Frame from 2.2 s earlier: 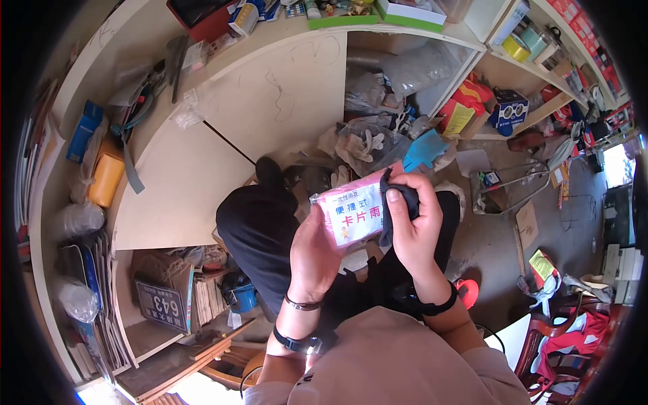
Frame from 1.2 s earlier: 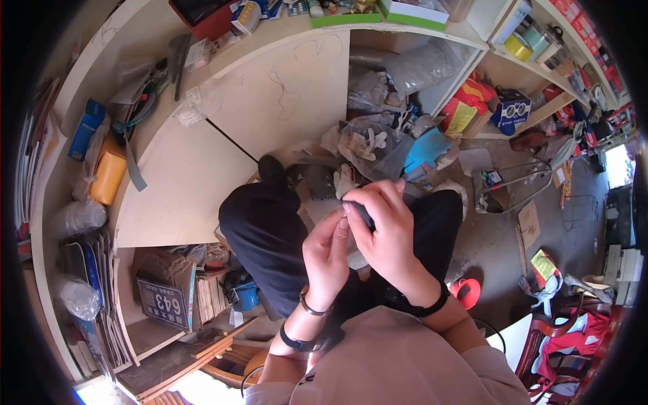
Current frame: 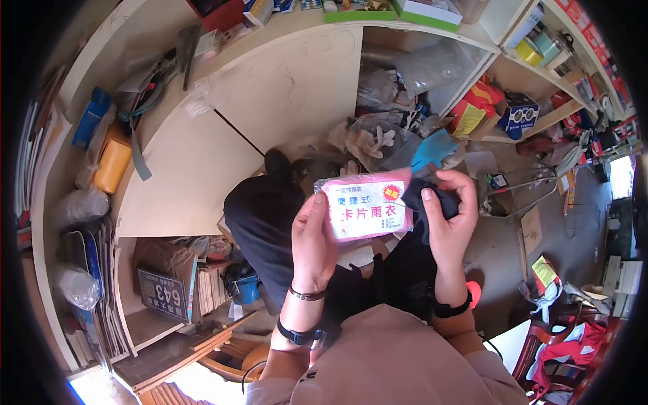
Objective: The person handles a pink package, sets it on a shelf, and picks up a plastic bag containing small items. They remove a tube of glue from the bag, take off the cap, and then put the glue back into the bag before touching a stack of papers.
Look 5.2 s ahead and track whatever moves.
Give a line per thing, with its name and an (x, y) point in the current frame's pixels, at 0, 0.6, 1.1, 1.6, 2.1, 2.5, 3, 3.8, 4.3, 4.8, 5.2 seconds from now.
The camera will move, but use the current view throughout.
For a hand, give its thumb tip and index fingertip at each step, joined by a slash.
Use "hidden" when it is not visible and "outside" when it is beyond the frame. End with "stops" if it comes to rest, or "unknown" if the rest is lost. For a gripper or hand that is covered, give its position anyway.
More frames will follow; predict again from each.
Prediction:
pink raincoat package: (364, 207) (377, 199) (373, 187) (369, 192) (383, 189) (372, 186) (372, 182) (377, 186) (366, 177) (378, 194) (394, 181)
dark wiping cloth: (425, 204) (433, 219) (448, 219) (403, 209) (389, 227) (409, 214) (385, 223) (398, 208) (434, 208) (445, 219) (457, 203)
left hand: (320, 197)/(338, 190) (344, 217)/(356, 200) (346, 224)/(358, 205) (348, 224)/(358, 206) (345, 220)/(363, 203) (345, 213)/(360, 197) (343, 213)/(357, 201) (347, 215)/(360, 203) (329, 206)/(342, 184) (335, 213)/(347, 200) (346, 197)/(354, 191)
right hand: (425, 191)/(442, 177) (420, 199)/(422, 204) (443, 211)/(456, 199) (399, 205)/(402, 194) (377, 228)/(382, 218) (395, 211)/(402, 202) (375, 219)/(380, 209) (384, 209)/(391, 198) (437, 191)/(441, 182) (424, 202)/(426, 205) (432, 204)/(433, 194)

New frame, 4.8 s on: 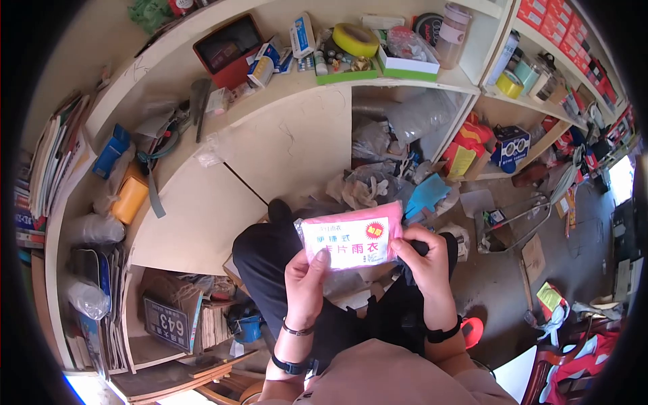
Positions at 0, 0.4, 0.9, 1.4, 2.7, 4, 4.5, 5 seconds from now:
pink raincoat package: (350, 239) (363, 228) (395, 157) outside outside outside outside hidden
dark wiping cloth: (413, 257) (421, 242) (444, 192) outside hidden hidden hidden (372, 268)
clear zip bag with small items: hidden (103, 80) (103, 80) (103, 80) (103, 80) hidden (159, 54) (352, 193)
left hand: (318, 254)/(329, 244) (326, 242)/(334, 237) (278, 212)/(288, 211) (280, 212)/(278, 214) (110, 68)/(100, 61) unknown
right hand: (393, 244)/(396, 246) (397, 245)/(400, 237) (424, 183)/(422, 177) outside (377, 256)/(376, 255) unknown

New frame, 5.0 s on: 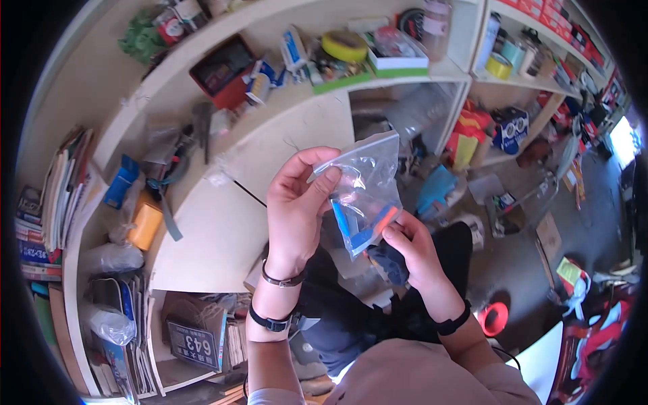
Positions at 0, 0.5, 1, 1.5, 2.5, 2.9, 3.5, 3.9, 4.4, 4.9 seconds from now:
dark wiping cloth: (391, 260) (426, 279) (424, 278) (419, 282) (423, 281) (412, 286) (415, 282) (420, 277) (414, 275) (414, 278)
clear zip bag with small items: (362, 192) (389, 222) (382, 228) (382, 230) (370, 240) (384, 224) (380, 220) (391, 223) (375, 220) (392, 212)
left hand: (335, 172)/(335, 154) (368, 247)/(377, 233) (376, 257)/(370, 237) (371, 261)/(373, 243) (386, 279)/(381, 259) (378, 268)/(374, 252) (361, 254)/(354, 235) (390, 271)/(381, 237) (385, 266)/(370, 236) (388, 269)/(376, 246)
right hand: (381, 231)/(375, 217) (413, 258)/(415, 253) (406, 264)/(412, 256) (406, 259)/(406, 245) (397, 276)/(403, 268) (413, 257)/(407, 249) (412, 257)/(412, 250) (415, 252)/(416, 252) (406, 254)/(406, 247) (412, 253)/(413, 250)

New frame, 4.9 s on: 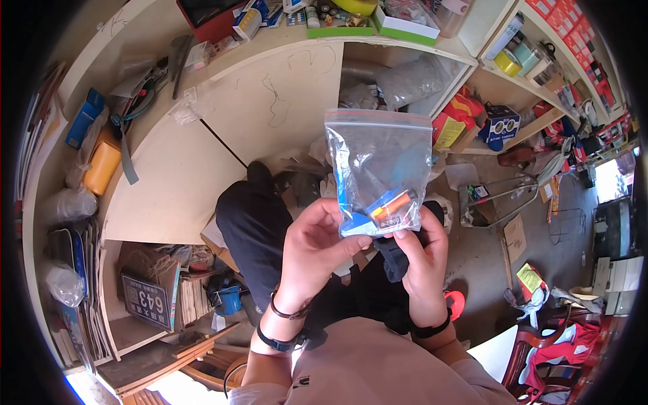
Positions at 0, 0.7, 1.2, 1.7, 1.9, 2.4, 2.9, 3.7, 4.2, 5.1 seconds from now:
dark wiping cloth: (395, 256) (396, 256) (386, 261) (387, 260) (393, 260) (392, 249) (392, 248) (394, 243) (408, 234) (433, 251)
clear zip bag with small items: (378, 174) (376, 178) (372, 179) (370, 182) (377, 191) (347, 184) (342, 201) (344, 198) (346, 191) (409, 221)
left hand: (366, 241)/(355, 210) (365, 243)/(359, 216) (355, 233)/(352, 212) (375, 246)/(368, 206) (367, 238)/(367, 195) (360, 229)/(350, 198) (368, 231)/(358, 206) (369, 234)/(363, 205) (338, 197)/(343, 179) (372, 219)/(368, 200)
right hand: (396, 226)/(397, 223) (397, 228)/(396, 225) (381, 243)/(373, 230) (400, 226)/(385, 223) (413, 223)/(392, 220) (377, 231)/(388, 212) (380, 225)/(386, 221) (378, 225)/(385, 224) (386, 223)/(391, 220) (442, 212)/(432, 216)

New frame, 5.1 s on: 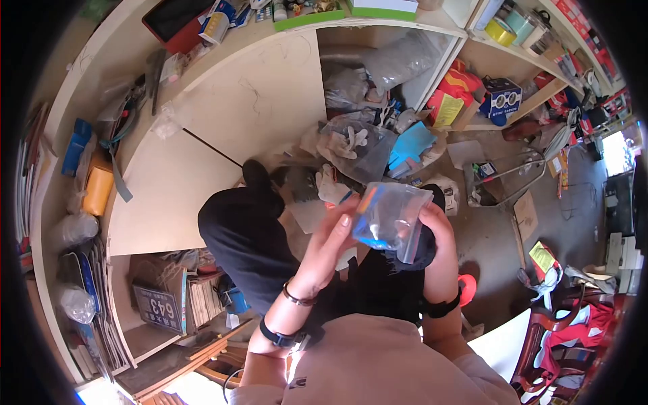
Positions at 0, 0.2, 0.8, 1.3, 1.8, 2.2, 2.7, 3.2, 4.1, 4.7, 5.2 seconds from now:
dark wiping cloth: (417, 251) (421, 236) (432, 234) (467, 236) (419, 219) (417, 200) (396, 210) (415, 218) (396, 229) (347, 192) (385, 158)
clear zip bag with small items: (390, 219) (378, 215) (388, 214) (429, 222) (418, 196) (385, 221) (366, 223) (359, 215) (370, 221) (324, 192) (330, 210)
left hand: (347, 219)/(346, 197) (341, 216)/(356, 202) (345, 210)/(366, 203) (399, 214)/(414, 206) (385, 212)/(397, 193) (378, 238)/(389, 208) (359, 235)/(369, 204) (336, 225)/(348, 193) (390, 281)/(362, 185) (325, 214)/(345, 185) (312, 216)/(349, 181)
right hand: (426, 207)/(415, 211) (416, 203)/(402, 207) (430, 202)/(417, 202) (464, 210)/(454, 208) (414, 236)/(426, 221) (414, 184)/(423, 181) (384, 206)/(396, 189) (435, 192)/(406, 185) (395, 216)/(381, 193) (327, 238)/(329, 190) (391, 169)/(389, 135)

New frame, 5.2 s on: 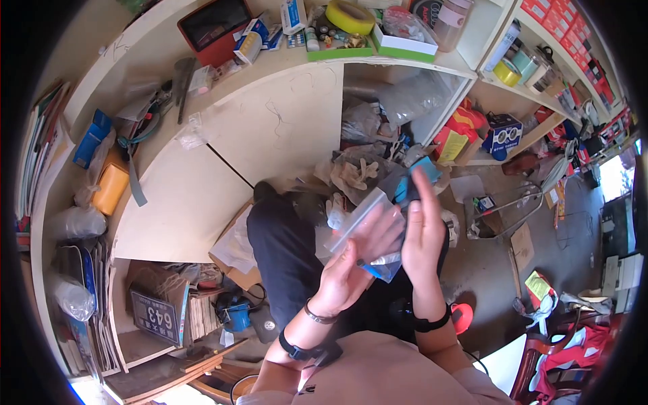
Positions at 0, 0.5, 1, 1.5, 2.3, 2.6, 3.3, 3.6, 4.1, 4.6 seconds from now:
dark wiping cloth: (413, 192) (395, 197) (379, 225) (415, 242) (351, 250) (367, 279) (376, 291) (422, 271) (408, 261) (403, 264)
clear zip bag with small items: (364, 235) (363, 239) (349, 220) (378, 228) (344, 253) (347, 251) (345, 253) (388, 221) (395, 245) (386, 252)
left hand: (353, 239)/(380, 210) (344, 242)/(373, 213) (320, 226)/(353, 190) (335, 211)/(358, 198) (342, 202)/(362, 199) (338, 197)/(354, 205) (336, 207)/(354, 215) (374, 223)/(378, 214) (389, 265)/(395, 238) (386, 259)/(386, 242)
right hand: (418, 202)/(417, 173) (400, 210)/(397, 181) (381, 241)/(378, 211) (413, 228)/(416, 213) (348, 269)/(339, 239) (362, 303)/(355, 288) (365, 295)/(358, 286) (418, 260)/(418, 253) (399, 247)/(392, 239) (391, 251)/(390, 248)

